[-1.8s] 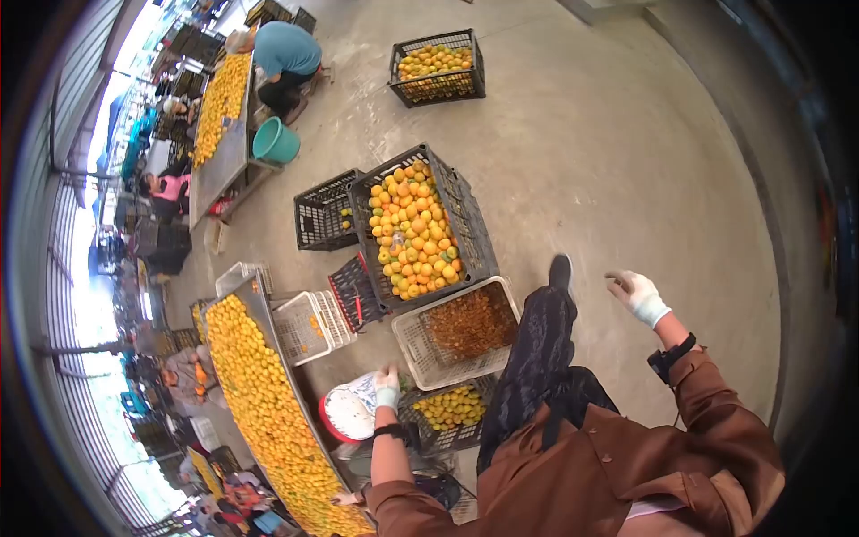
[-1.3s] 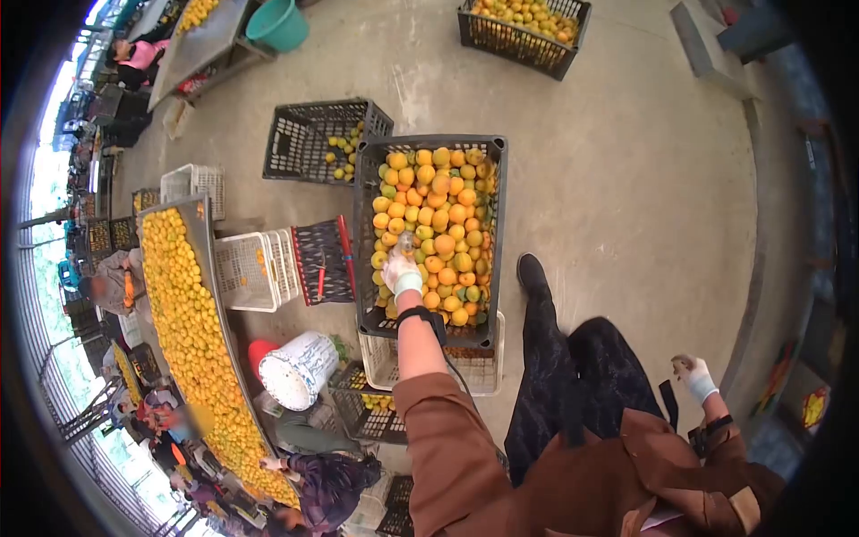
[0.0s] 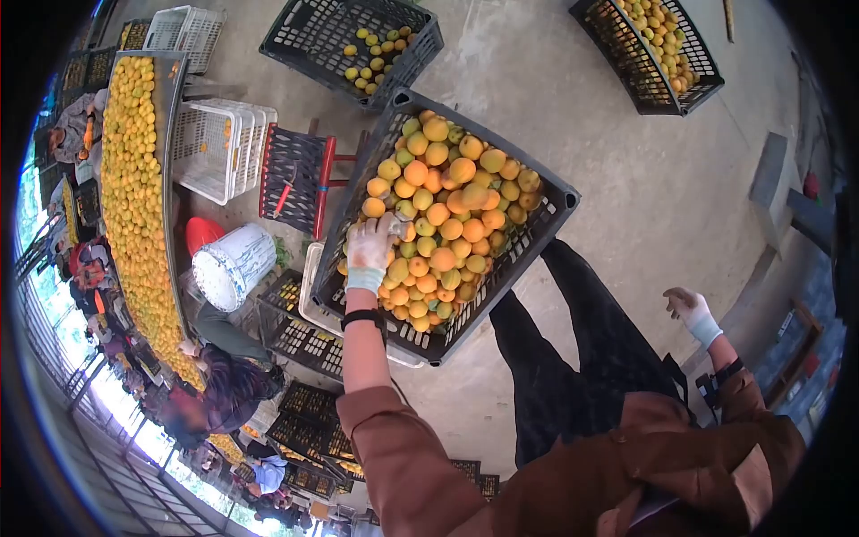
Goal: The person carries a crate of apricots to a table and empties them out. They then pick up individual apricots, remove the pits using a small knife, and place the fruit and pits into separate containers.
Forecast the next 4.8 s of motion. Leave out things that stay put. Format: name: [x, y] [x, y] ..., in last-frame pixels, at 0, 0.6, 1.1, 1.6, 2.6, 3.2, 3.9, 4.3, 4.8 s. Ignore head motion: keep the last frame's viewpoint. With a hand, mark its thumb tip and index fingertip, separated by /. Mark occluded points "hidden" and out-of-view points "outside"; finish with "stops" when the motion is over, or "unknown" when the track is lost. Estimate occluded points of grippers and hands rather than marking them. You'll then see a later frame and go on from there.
clump of moldy apricots: [392, 228] [381, 270] [418, 300] [404, 311] hidden hidden [372, 319] [357, 351] [323, 381]
gray moldy apricot: hidden hidden [402, 229] [402, 229] hidden [415, 206] hidden hidden hidden
left hand: [391, 237]/[385, 217] [370, 273]/[385, 263] [421, 295]/[430, 274] [409, 305]/[413, 289] [400, 247]/[400, 247] [411, 243]/[406, 242] [375, 310]/[387, 296] [357, 343]/[363, 326] [318, 373]/[321, 362]
right hand: [671, 298]/[666, 298] [642, 259]/[635, 250] [442, 299]/[437, 272] [425, 305]/[423, 286] [407, 238]/[410, 227] [422, 223]/[412, 205] [392, 230]/[380, 219] [396, 256]/[382, 218] [395, 251]/[382, 216]

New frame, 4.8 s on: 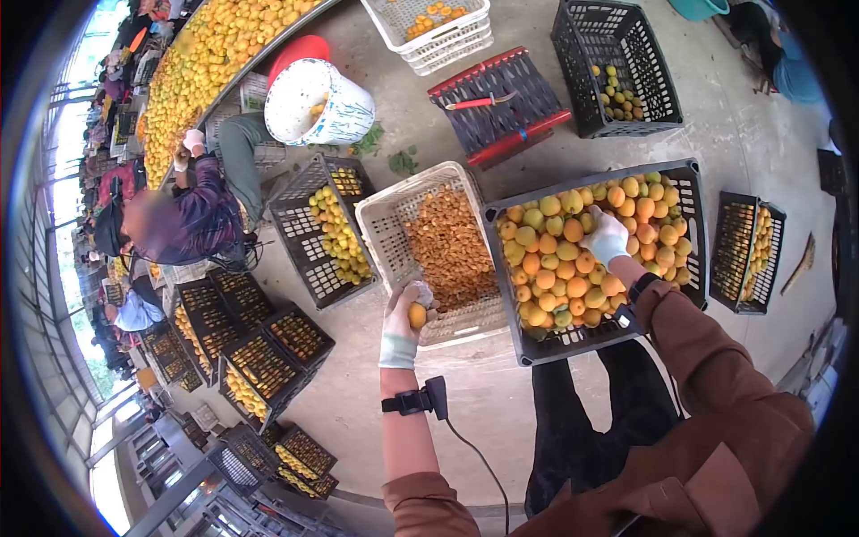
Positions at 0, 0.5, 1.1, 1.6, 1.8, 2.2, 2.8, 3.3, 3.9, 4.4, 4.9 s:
clump of moldy apricots: [419, 303] [393, 254] hidden hidden hidden hidden hidden hidden hidden hidden hidden
yellow apricot with leaf: hidden [601, 222] [616, 246] [576, 316] [582, 316] [566, 328] [537, 353] [529, 304] [538, 266] [404, 237] hidden
orange apricot: hidden hidden hidden hidden hidden [595, 317] [565, 339] [554, 288] [561, 246] [428, 218] hidden
orange apricot: hidden hidden hidden hidden hidden [586, 336] [557, 359] [548, 313] [559, 297] [430, 256] hidden
left hand: [411, 288]/[416, 279] [389, 233]/[395, 233] [498, 237]/[492, 211] [560, 297]/[589, 290] [561, 305]/[590, 293] [540, 312]/[583, 308] [508, 342]/[556, 331] [507, 295]/[541, 277] [518, 262]/[554, 237] [388, 236]/[419, 216] [476, 214]/[461, 204]
right hand: [584, 243]/[593, 209] [594, 238]/[609, 208] [601, 265]/[616, 239] [602, 329]/[616, 306] [613, 334]/[632, 297] [619, 233]/[622, 228] [574, 223]/[589, 218] [616, 228]/[610, 247] [605, 308]/[611, 293] [661, 312]/[661, 309] [704, 324]/[701, 320]

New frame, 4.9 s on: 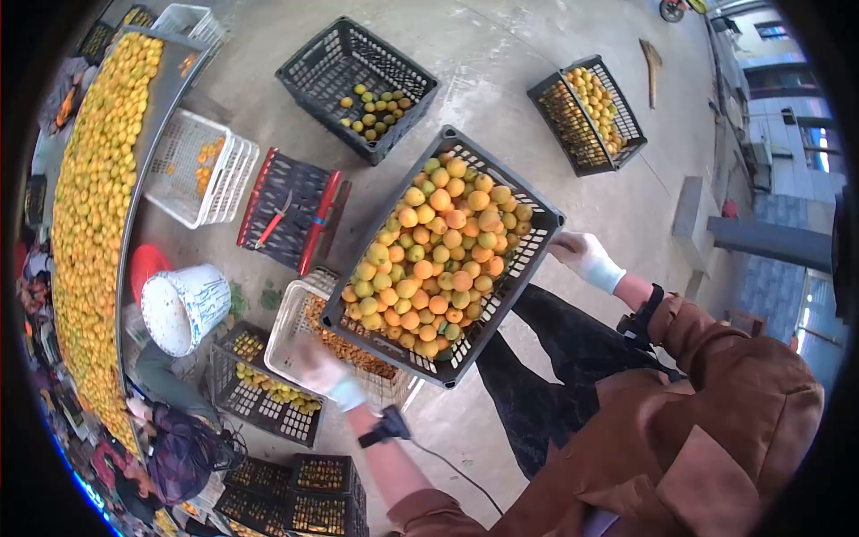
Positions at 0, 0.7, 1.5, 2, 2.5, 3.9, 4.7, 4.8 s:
black plastic crate: [440, 255] [440, 255] [435, 260] [432, 264] [527, 181] outside [151, 37] [142, 53]
left hand: [308, 340]/[297, 338] [436, 288]/[416, 269] [388, 360]/[374, 365] [380, 347]/[383, 348] [524, 241]/[532, 246] outside [107, 75]/[118, 57] [100, 87]/[110, 69]
right hand: [555, 251]/[552, 248] [597, 223]/[591, 225] [510, 179]/[513, 174] [491, 171]/[497, 174] [588, 73]/[588, 82] unknown

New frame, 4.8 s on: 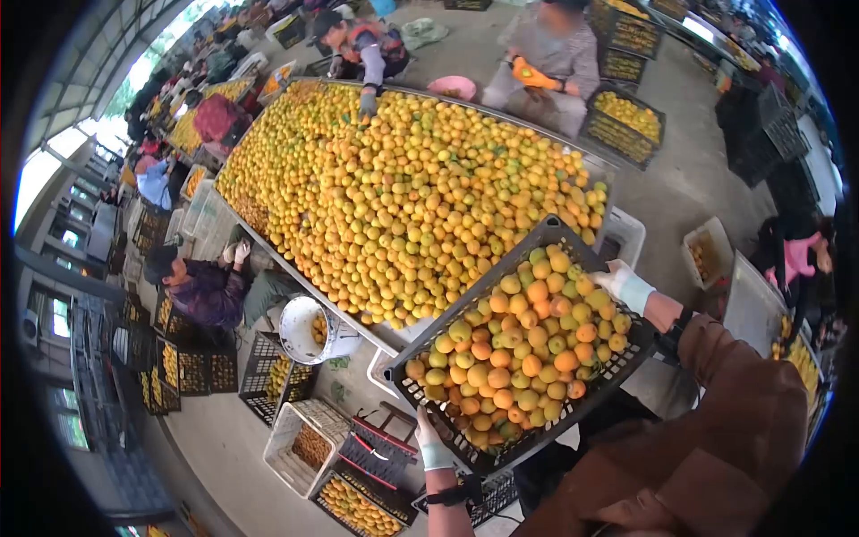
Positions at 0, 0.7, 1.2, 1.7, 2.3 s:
black plastic crate: [517, 346] [499, 261] [497, 272] [501, 270] [443, 178]
left hand: [420, 404]/[435, 418] [428, 334]/[440, 342] [489, 382]/[479, 382] [487, 378]/[482, 378] [333, 238]/[349, 255]
right hand: [590, 277]/[600, 274] [553, 204]/[559, 202] [548, 200]/[561, 198] [599, 235]/[607, 235] [467, 96]/[488, 105]

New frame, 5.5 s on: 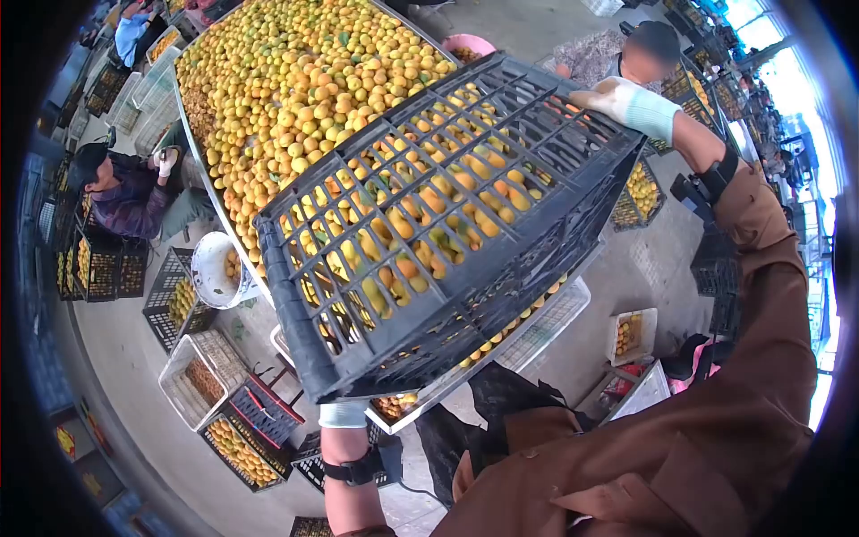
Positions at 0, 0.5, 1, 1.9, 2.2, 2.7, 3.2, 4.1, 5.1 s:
black plastic crate: [450, 228] [494, 251] [554, 356] [666, 500] [699, 470] [739, 392] [758, 326] [721, 235] [746, 219]
right hand: [582, 109]/[575, 111] [645, 148]/[638, 134] [699, 363]/[705, 345] [640, 532]/[652, 531] [678, 496]/[685, 494] [690, 437]/[680, 425] [707, 366]/[701, 365] [701, 246]/[697, 246] [724, 215]/[719, 216]

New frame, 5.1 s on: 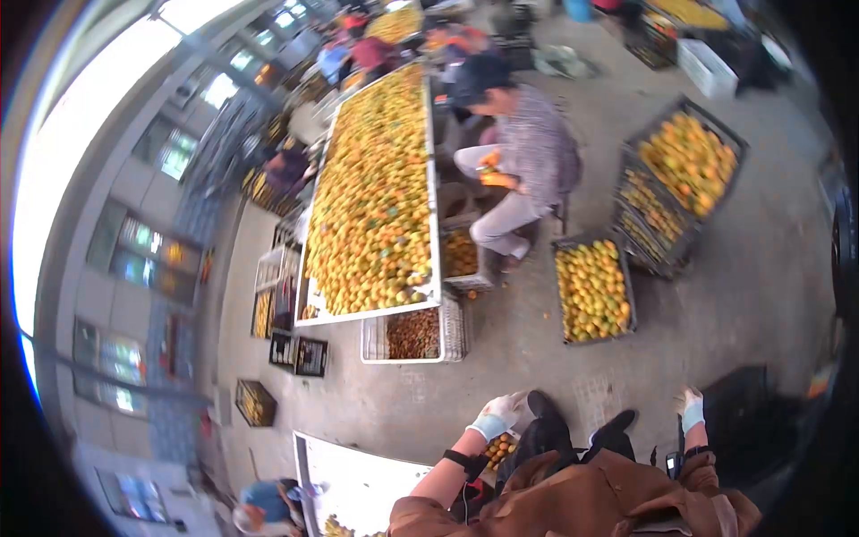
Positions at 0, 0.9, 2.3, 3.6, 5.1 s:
gray moldy apricot: hidden [292, 235] hidden hidden [198, 340]
left hand: [521, 408]/[525, 393] [296, 386]/[297, 381] [329, 233]/[330, 227] [251, 316]/[248, 306] [212, 377]/[212, 374]
right hand: [681, 384]/[680, 384] [374, 302]/[380, 303] [394, 239]/[404, 233] [266, 322]/[268, 325] [225, 343]/[226, 346]

